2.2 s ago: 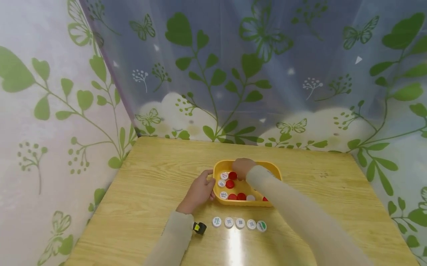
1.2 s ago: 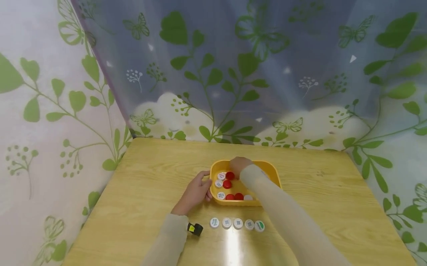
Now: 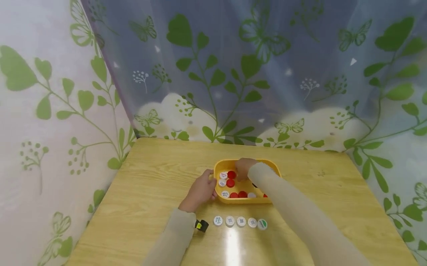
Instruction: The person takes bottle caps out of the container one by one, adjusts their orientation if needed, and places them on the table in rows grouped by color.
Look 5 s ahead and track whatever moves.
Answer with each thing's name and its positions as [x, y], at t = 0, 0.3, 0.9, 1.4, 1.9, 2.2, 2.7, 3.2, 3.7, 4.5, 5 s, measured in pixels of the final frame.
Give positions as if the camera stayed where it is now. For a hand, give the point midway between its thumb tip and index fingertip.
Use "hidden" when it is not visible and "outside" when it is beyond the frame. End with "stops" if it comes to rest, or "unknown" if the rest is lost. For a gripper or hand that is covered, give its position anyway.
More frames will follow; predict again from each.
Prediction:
white bottle cap with small gray mark: hidden [234, 174] [217, 244] [216, 237] stops
plain white bottle cap: [252, 195] [252, 195] [252, 195] [252, 195] [252, 195] [252, 195] [252, 195] [250, 196] [250, 179] [232, 238] [231, 238]
right hand: [238, 174] [231, 185] [216, 242] [216, 234] [219, 222] [238, 187] [253, 190] [247, 192] [249, 179] [232, 235] [230, 235]

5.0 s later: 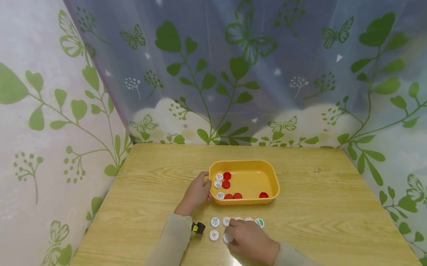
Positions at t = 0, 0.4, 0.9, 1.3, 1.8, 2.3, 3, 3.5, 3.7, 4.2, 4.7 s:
white bottle cap with blue lettering: [220, 195] [220, 195] [220, 195] [220, 195] hidden hidden hidden [231, 187] [235, 209] [240, 240] [238, 239]
right hand: [227, 235] [226, 233] [226, 236] [230, 199] [220, 190] [221, 192] [224, 194] [229, 188] [232, 207] [239, 235] [237, 236]

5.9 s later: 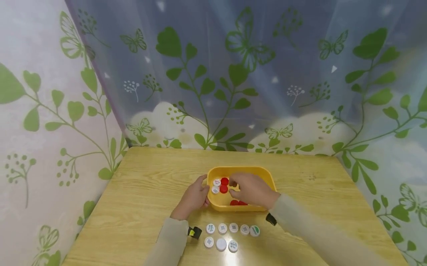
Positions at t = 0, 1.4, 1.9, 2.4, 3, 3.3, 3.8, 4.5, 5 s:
white bottle cap with red lettering: [217, 183] hidden hidden hidden [227, 182] [250, 221] [252, 247] [246, 244] [246, 243]
right hand: [229, 189] [219, 179] [219, 180] [220, 179] [228, 184] [248, 220] [249, 243] [244, 240] [235, 252]

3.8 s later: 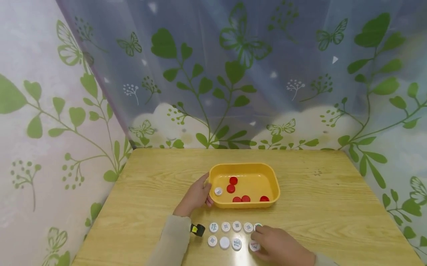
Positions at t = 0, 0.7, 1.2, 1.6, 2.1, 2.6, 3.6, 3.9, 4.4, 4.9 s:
white bottle cap with gray square print: [218, 191] [218, 191] [218, 191] [218, 191] [218, 191] [218, 192] [222, 178] [224, 174] [259, 226] [268, 242]
right hand: [251, 241] [247, 238] [237, 251] [235, 229] [222, 181] [218, 191] [218, 187] [224, 177] [254, 220] [261, 238]

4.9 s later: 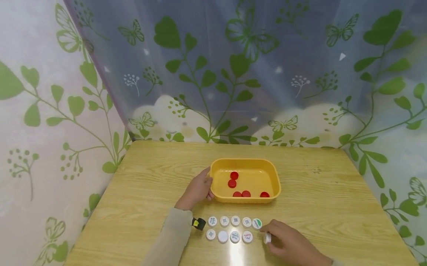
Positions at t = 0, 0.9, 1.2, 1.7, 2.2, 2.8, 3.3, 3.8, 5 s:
white bottle cap with gray square print: [267, 237] [260, 238] stops
red bottle cap: [264, 194] [264, 194] [264, 194] [264, 194] [264, 194] hidden hidden hidden [211, 261]
right hand: [260, 233] [259, 235] [258, 235] [261, 197] [265, 187] [254, 189] [242, 186] [238, 182] [209, 258]

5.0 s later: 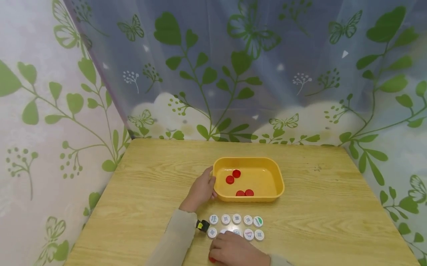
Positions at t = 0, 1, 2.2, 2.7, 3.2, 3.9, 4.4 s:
red bottle cap: [212, 259] [212, 246] stops
red bottle cap: [236, 174] [236, 174] hidden [233, 177] [233, 177] [236, 187] [235, 251]
right hand: [210, 257] [217, 234] [233, 173] [235, 174] [236, 174] [235, 188] [230, 248]

